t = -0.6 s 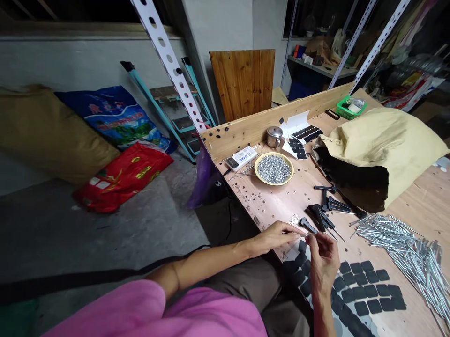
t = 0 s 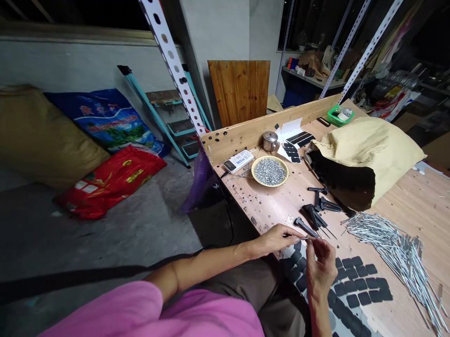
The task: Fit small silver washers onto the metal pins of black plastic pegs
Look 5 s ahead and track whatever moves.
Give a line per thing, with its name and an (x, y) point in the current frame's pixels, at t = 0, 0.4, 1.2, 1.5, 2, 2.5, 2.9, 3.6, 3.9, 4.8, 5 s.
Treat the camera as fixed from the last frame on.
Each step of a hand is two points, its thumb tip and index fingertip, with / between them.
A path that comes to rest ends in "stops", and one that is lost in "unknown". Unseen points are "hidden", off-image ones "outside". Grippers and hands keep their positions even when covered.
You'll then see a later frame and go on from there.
black plastic peg with metal pin: (299, 238) (300, 239) (300, 245) (300, 248) (302, 247) (303, 246) (304, 245) (306, 249) (287, 243) (289, 246) (289, 247)
left hand: (301, 240)/(305, 237) (304, 243)/(308, 240) (301, 247)/(305, 248) (302, 248)/(303, 250) (308, 250)/(307, 252) (311, 247)/(310, 251) (307, 246)/(310, 247) (308, 251)/(312, 250) (309, 251)/(313, 249) (309, 257)/(314, 257) (308, 258)/(311, 259)
right hand: (308, 243)/(314, 239) (308, 245)/(308, 237) (309, 250)/(306, 251) (307, 251)/(303, 250) (313, 252)/(309, 252) (317, 250)/(313, 245) (315, 250)/(310, 245) (316, 256)/(311, 249) (318, 254)/(313, 250) (318, 262)/(314, 257) (319, 265)/(313, 262)

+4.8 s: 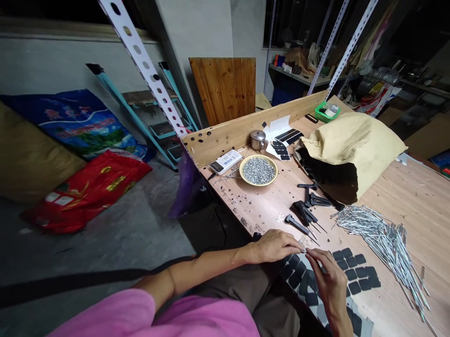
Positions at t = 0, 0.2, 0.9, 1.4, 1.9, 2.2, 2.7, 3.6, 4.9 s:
black plastic peg with metal pin: (279, 243) (280, 245) (281, 246) (281, 245) (283, 244) (283, 245) (288, 259) (263, 216) (287, 234)
left hand: (299, 252)/(304, 252) (299, 253)/(302, 254) (301, 252)/(301, 255) (301, 252)/(303, 253) (304, 253)/(302, 255) (305, 252)/(307, 250) (305, 265)/(302, 274) (272, 213)/(276, 213) (292, 233)/(295, 234)
right hand: (307, 256)/(304, 252) (308, 259)/(303, 257) (311, 258)/(305, 254) (310, 256)/(304, 254) (314, 254)/(308, 264) (315, 253)/(309, 261) (313, 275)/(300, 264) (281, 234)/(278, 233) (297, 237)/(303, 235)

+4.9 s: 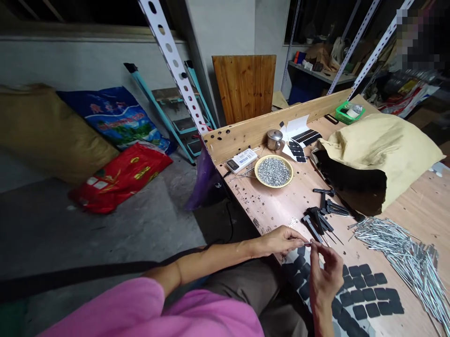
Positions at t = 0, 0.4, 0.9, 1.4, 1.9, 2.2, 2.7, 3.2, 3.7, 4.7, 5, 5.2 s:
black plastic peg with metal pin: (301, 243) (303, 247) (306, 248) (311, 250) (312, 254) (314, 255) (323, 271) outside outside hidden hidden hidden
black plastic peg with metal pin: (312, 228) (312, 228) (312, 228) (312, 228) (312, 228) (312, 228) (312, 228) (312, 228) (324, 242) (307, 227) (284, 215) (269, 212)
left hand: (307, 244)/(310, 244) (305, 249)/(313, 248) (315, 250)/(318, 252) (314, 250)/(318, 252) (316, 255)/(322, 256) (317, 257)/(321, 259) (341, 264)/(336, 264) (322, 254)/(320, 252) (330, 259)/(330, 261) (315, 226)/(317, 227) (290, 212)/(297, 212) (276, 210)/(283, 209)
right hand: (312, 248)/(319, 247) (313, 252)/(311, 249) (319, 249)/(312, 249) (321, 256)/(316, 253) (322, 259)/(322, 255) (324, 257)/(322, 262) (324, 267)/(317, 262) (391, 315)/(381, 309) (380, 322)/(366, 314) unknown

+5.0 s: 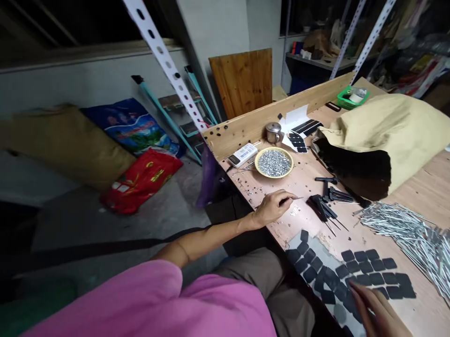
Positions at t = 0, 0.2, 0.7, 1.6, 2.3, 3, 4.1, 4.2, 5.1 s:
black plastic peg with metal pin: (283, 201) (270, 199) (261, 201) (287, 222) (290, 226) (281, 225) (280, 226) (294, 230) (307, 238)
left hand: (290, 199)/(297, 198) (276, 198)/(283, 196) (268, 202)/(275, 201) (298, 226)/(303, 225) (295, 230)/(304, 231) (297, 230)/(304, 230) (297, 233)/(302, 234) (301, 232)/(306, 232) (314, 242)/(321, 245)
right hand: (347, 299)/(345, 284) (299, 231)/(295, 227) (282, 224)/(277, 221) (304, 223)/(302, 222) (305, 232)/(303, 233) (310, 231)/(308, 236) (308, 233)/(306, 246) (310, 232)/(306, 239) (325, 245)/(320, 244)

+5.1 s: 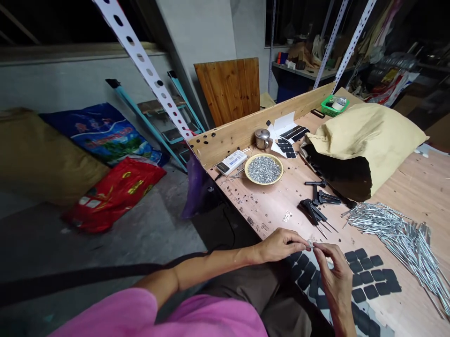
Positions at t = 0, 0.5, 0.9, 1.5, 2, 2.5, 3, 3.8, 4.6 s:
black plastic peg with metal pin: (299, 244) (315, 259) (336, 281) hidden hidden outside hidden hidden hidden
black plastic peg with metal pin: hidden hidden hidden hidden (321, 228) (315, 231) (302, 229) (268, 212) (290, 223)
left hand: (306, 247)/(312, 249) (330, 246)/(332, 248) (344, 257)/(344, 257) (317, 229)/(314, 231) (334, 239)/(334, 244) (336, 245)/(334, 248) (312, 228)/(322, 229) (279, 211)/(284, 210) (294, 225)/(302, 221)
right hand: (317, 249)/(311, 248) (321, 255)/(314, 251) (337, 268)/(329, 261) (404, 299)/(398, 303) (393, 305)/(380, 298) (381, 299)/(375, 299) (395, 313)/(389, 312) (295, 214)/(291, 219) (303, 222)/(301, 226)

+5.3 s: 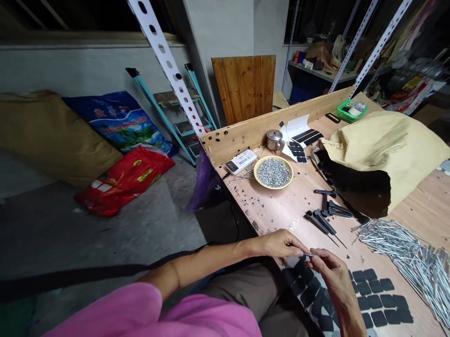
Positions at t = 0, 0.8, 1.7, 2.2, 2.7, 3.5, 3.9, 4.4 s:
black plastic peg with metal pin: (297, 250) (300, 260) (288, 253) (290, 255) (292, 255) (295, 257) (298, 261) (330, 297)
left hand: (303, 255)/(312, 255) (307, 265)/(310, 266) (307, 267)/(308, 269) (313, 268)/(312, 270) (315, 269)/(314, 267) (319, 269)/(322, 270) (324, 274)/(325, 277) (349, 272)/(347, 274)
right hand: (312, 256)/(310, 254) (316, 271)/(312, 270) (319, 273)/(312, 271) (324, 275)/(318, 271) (325, 273)/(318, 270) (331, 277)/(324, 266) (341, 271)/(331, 295) (337, 281)/(324, 277)

